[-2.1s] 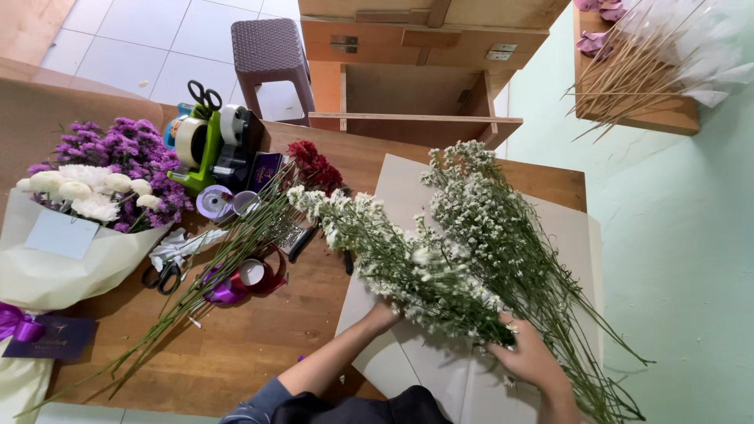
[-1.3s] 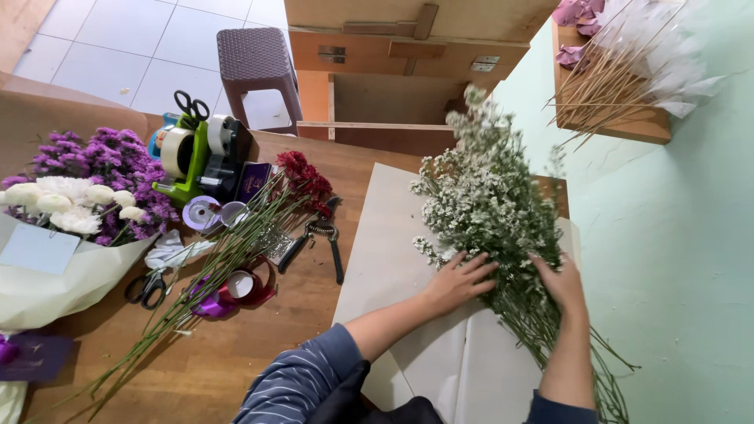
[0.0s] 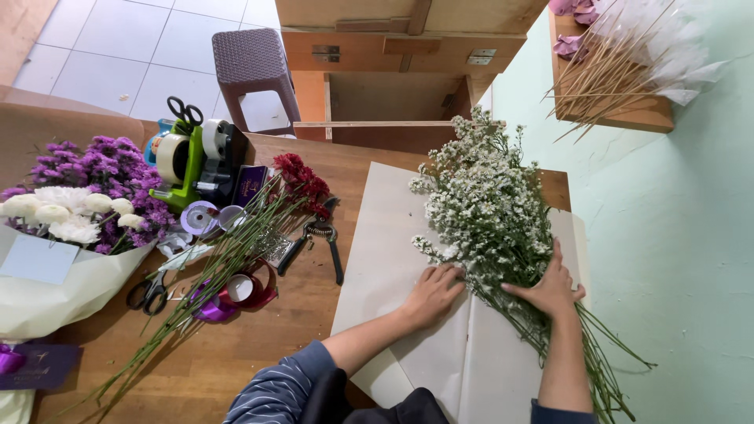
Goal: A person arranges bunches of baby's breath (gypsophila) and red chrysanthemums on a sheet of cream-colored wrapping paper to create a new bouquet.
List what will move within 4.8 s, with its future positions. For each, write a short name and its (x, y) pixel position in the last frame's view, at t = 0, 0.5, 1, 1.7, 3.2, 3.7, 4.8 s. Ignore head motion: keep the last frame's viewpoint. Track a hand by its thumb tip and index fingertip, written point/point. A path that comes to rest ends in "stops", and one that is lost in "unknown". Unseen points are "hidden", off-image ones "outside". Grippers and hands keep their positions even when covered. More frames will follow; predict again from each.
bunch of white baby's breath: (497, 236) (506, 225) (495, 225) (477, 256) stops
long-stemmed bunch of white baby's breath: (525, 253) (528, 247) (518, 253) (509, 270) stops
white chrysanthemum stem: (481, 285) (481, 285) (481, 285) (465, 322) (415, 169) (481, 275) (476, 371)
bare green stem piece: hidden hidden hidden hidden hidden (307, 295) (369, 357)
left hand: (449, 301)/(463, 287) (441, 284)/(447, 277) (403, 292)/(403, 295) (419, 317)/(424, 314) (417, 219)/(415, 194) (395, 265)/(390, 267) (380, 262)/(389, 266)
right hand: (501, 287)/(559, 241) (527, 271)/(557, 250) (522, 283)/(543, 260) (477, 327)/(476, 323) (401, 263)/(399, 253) (420, 259)/(419, 253) (406, 279)/(403, 277)

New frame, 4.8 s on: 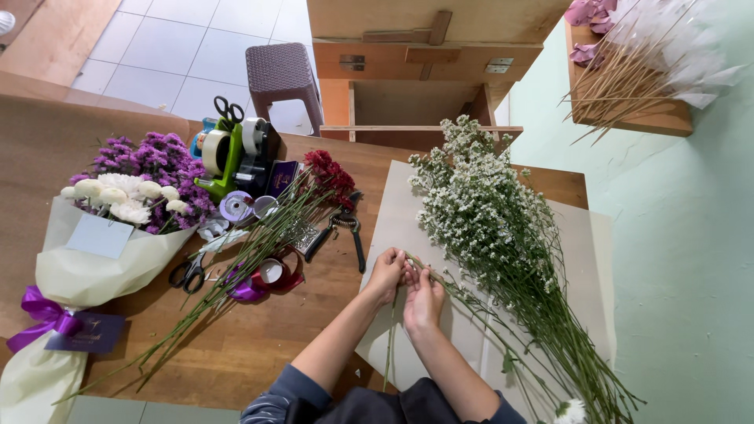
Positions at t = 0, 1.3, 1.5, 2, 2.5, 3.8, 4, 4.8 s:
white chrysanthemum stem: (495, 333) (537, 284) (525, 294) (525, 316) (528, 290) (514, 253) (454, 237) (288, 277)
bare green stem piece: (390, 342) (330, 324) (326, 315) (318, 294) (312, 276) (321, 293) stops
left hand: (402, 252)/(410, 257) (413, 266)/(411, 271) (408, 262)/(408, 268) (405, 259)/(406, 264) (368, 270)/(372, 264) (365, 291)/(363, 288) (403, 279)/(405, 271) (260, 318)/(264, 302)
right hand: (426, 269)/(424, 267) (443, 266)/(447, 269) (438, 268)/(440, 273) (433, 273)/(434, 280) (434, 280)/(436, 286) (424, 281)/(426, 283) (388, 299)/(388, 297) (444, 293)/(446, 291)

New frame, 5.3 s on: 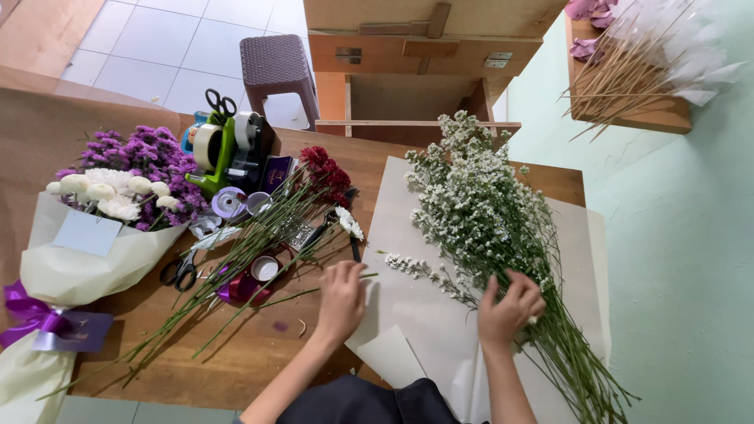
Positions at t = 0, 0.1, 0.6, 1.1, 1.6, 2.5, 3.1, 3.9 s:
bunch of white baby's breath: (485, 238) (488, 241) (466, 258) (450, 260) (437, 280) (425, 281) (423, 270) (432, 273)
long-stemmed bunch of white baby's breath: (521, 251) (521, 251) (521, 251) (521, 251) (521, 251) (537, 236) (531, 251) (544, 252)
thin sprig of baby's breath: (465, 297) (465, 297) (465, 297) (465, 297) (465, 297) (465, 297) (465, 297) (498, 278)
left hand: (372, 282)/(366, 269) (387, 286)/(390, 275) (431, 284)/(433, 287) (466, 307)/(469, 306) (465, 305)/(469, 305) (461, 322)/(465, 312) (450, 293)/(467, 301) (452, 310)/(473, 296)
right hand: (495, 277)/(507, 273) (499, 284)/(517, 282) (511, 304)/(513, 301) (493, 304)/(496, 295) (501, 311)/(495, 296) (578, 312)/(589, 289) (491, 314)/(516, 295) (520, 337)/(508, 347)

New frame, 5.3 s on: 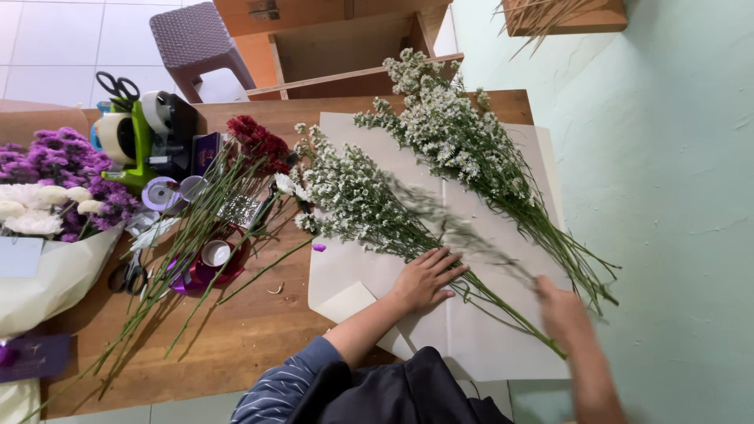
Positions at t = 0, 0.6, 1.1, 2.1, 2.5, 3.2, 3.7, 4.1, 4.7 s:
thin sprig of baby's breath: (465, 236) (472, 222) (457, 221) (443, 236) (489, 246) (531, 170) (475, 185) (426, 194) (430, 216)
left hand: (457, 293)/(468, 265) (461, 295)/(469, 263) (447, 283)/(452, 246) (445, 284)/(449, 250) (445, 283)/(449, 248) (494, 298)/(499, 277) (493, 256)/(512, 266) (494, 251)/(504, 269) (425, 200)/(453, 201)
right hand: (544, 289)/(539, 295) (512, 280)/(499, 266) (511, 294)/(525, 280) (554, 316)/(551, 323) (615, 344)/(615, 361) (597, 267)/(586, 295) (561, 266)/(557, 293) (540, 262)/(547, 289) (529, 264)/(546, 296)

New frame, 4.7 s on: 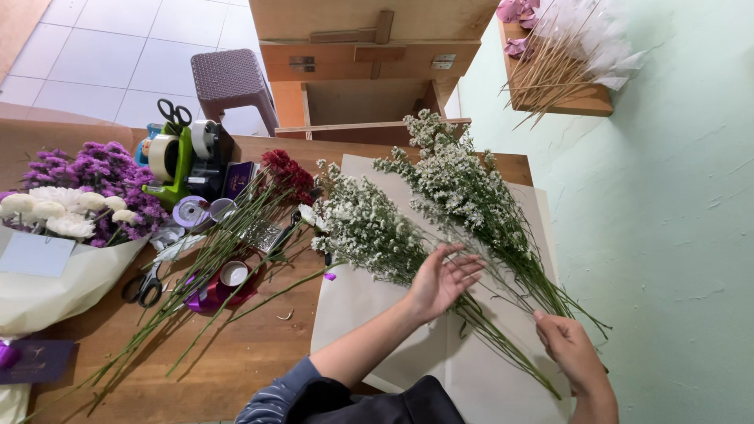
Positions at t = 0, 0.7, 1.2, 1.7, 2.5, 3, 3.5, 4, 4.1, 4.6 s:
bunch of white baby's breath: (391, 250) (391, 250) (391, 250) (381, 237) (394, 228) (394, 218) (412, 198) (399, 206) (393, 219) (405, 228)
thin sprig of baby's breath: (465, 257) (440, 228) (426, 195) (423, 202) stops
small sprig of baby's breath: hidden hidden hidden hidden hidden (382, 228) (383, 251) (372, 266) (369, 256) (392, 236)
left hand: (445, 246)/(469, 249) (460, 250)/(449, 240) (410, 280)/(415, 267) (385, 282)/(388, 267) (426, 250)/(402, 263) (401, 238)/(411, 260) (395, 260)/(407, 284) (389, 280)/(396, 299) (390, 268)/(402, 288) (421, 244)/(427, 260)
right hand: (536, 314)/(551, 345) (474, 269)/(472, 255) (459, 230)/(450, 227) (405, 270)/(425, 257) (435, 242)/(442, 239) (425, 247)/(432, 245) (441, 234)/(438, 235) (435, 234)/(430, 238) (422, 241)/(423, 233) (470, 302)/(491, 288)

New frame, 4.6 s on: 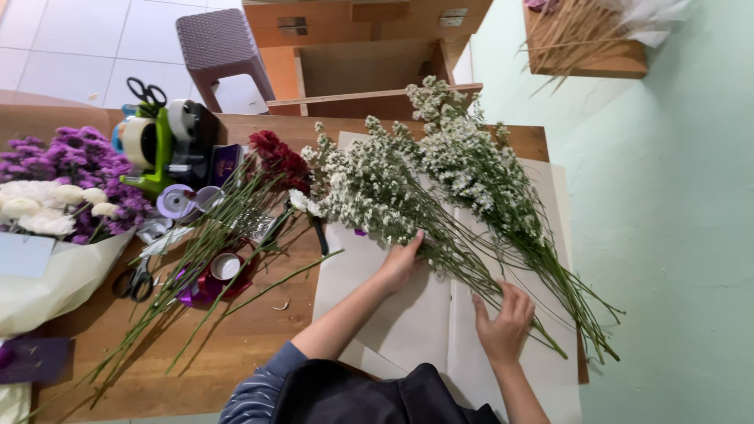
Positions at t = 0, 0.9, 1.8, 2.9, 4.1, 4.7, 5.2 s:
small sprig of baby's breath: (389, 230) (422, 266) stops
left hand: (423, 232)/(429, 248) (488, 300)/(488, 274) (488, 311)/(496, 276) (489, 322)/(496, 277) (500, 325)/(512, 308) (510, 337)/(517, 302) (481, 289)/(488, 267)
right hand: (474, 297)/(498, 281) (497, 298)/(495, 300) (527, 343)/(526, 328) (560, 337)/(556, 338) (511, 327)/(509, 329) (516, 339)/(512, 336) (488, 297)/(488, 299)

